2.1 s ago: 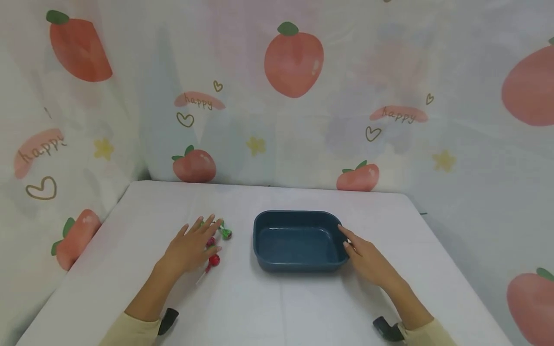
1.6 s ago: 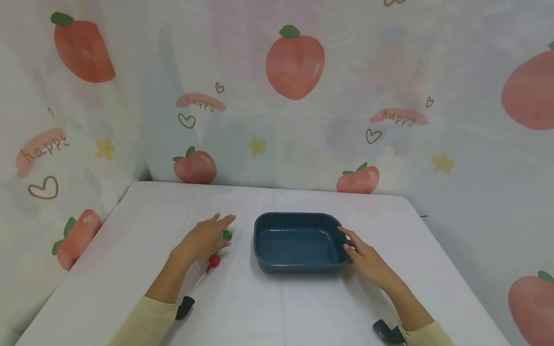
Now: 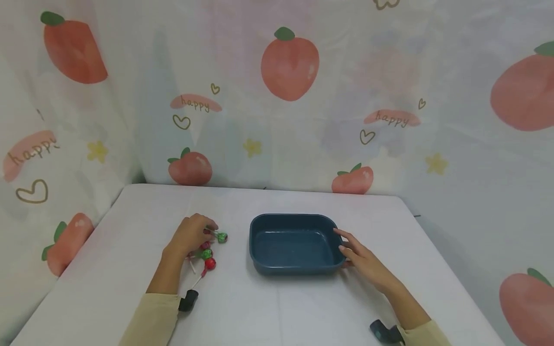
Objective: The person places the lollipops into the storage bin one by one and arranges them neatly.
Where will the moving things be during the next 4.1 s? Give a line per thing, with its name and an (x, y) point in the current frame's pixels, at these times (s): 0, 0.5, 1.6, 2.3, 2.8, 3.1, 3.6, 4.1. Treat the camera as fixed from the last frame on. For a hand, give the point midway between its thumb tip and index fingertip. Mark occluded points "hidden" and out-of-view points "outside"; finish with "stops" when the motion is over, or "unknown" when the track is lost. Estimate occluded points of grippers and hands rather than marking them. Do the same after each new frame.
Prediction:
green lollipop: (222, 237) (221, 235) (228, 227) (242, 219) (262, 216) (272, 219) (289, 218) (301, 218)
left hand: (226, 233) (232, 235) (241, 228) (256, 222) (275, 219) (285, 222) (301, 222) (313, 221)

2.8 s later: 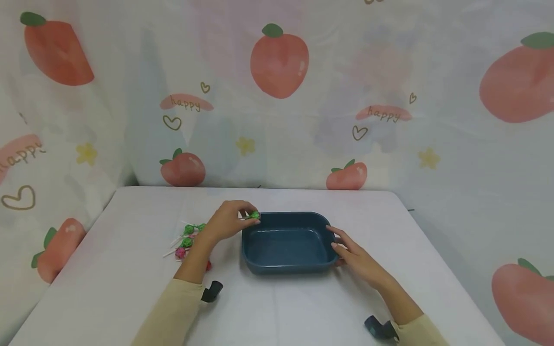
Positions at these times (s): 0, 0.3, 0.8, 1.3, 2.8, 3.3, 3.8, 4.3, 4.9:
green lollipop: (255, 215) (265, 218) (282, 216) (294, 216) (307, 227) stops
left hand: (268, 218) (279, 221) (295, 221) (307, 219) (319, 229) stops

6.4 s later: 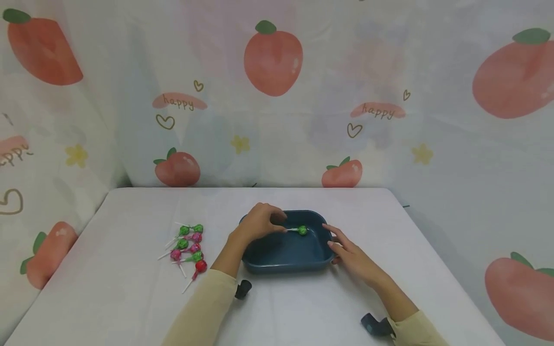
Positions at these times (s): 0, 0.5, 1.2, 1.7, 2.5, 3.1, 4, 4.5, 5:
green lollipop: (183, 231) (183, 231) (183, 231) (183, 231) hidden hidden (180, 227) (178, 221) (197, 211)
left hand: (296, 225) (283, 222) (265, 221) (249, 216) (211, 224) (198, 222) (192, 228) (191, 221) (210, 211)

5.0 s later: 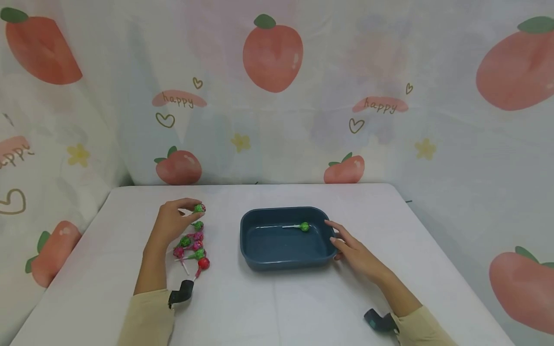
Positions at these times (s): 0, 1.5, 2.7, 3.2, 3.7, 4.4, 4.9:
green lollipop: (198, 209) (266, 210) (300, 225) (306, 228) (305, 232) stops
left hand: (212, 208) (280, 211) (313, 226) (320, 229) (317, 233) stops

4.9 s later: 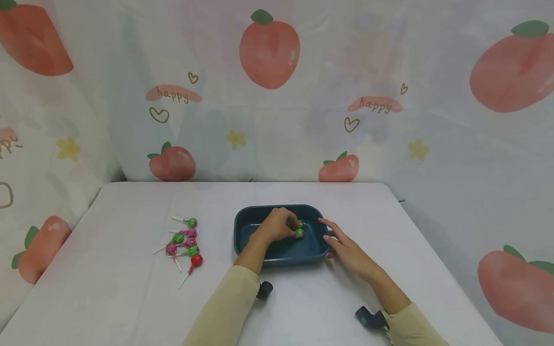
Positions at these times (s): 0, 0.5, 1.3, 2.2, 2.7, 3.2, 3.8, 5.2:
left hand: (308, 232) (308, 232) (308, 223) (277, 217) (258, 213) (228, 212) (200, 218) (205, 231)

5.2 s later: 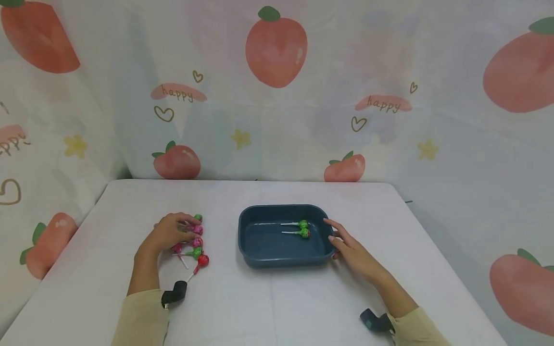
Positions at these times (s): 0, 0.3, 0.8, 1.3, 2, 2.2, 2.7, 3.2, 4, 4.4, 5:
pink lollipop: (197, 230) (198, 230) (197, 227) (204, 216) (225, 213) (233, 215) (248, 212) (263, 216) (287, 226) (297, 232) (308, 239)
left hand: (209, 230) (209, 230) (210, 228) (217, 218) (239, 214) (246, 216) (261, 214) (275, 217) (299, 229) (310, 233) (321, 239)

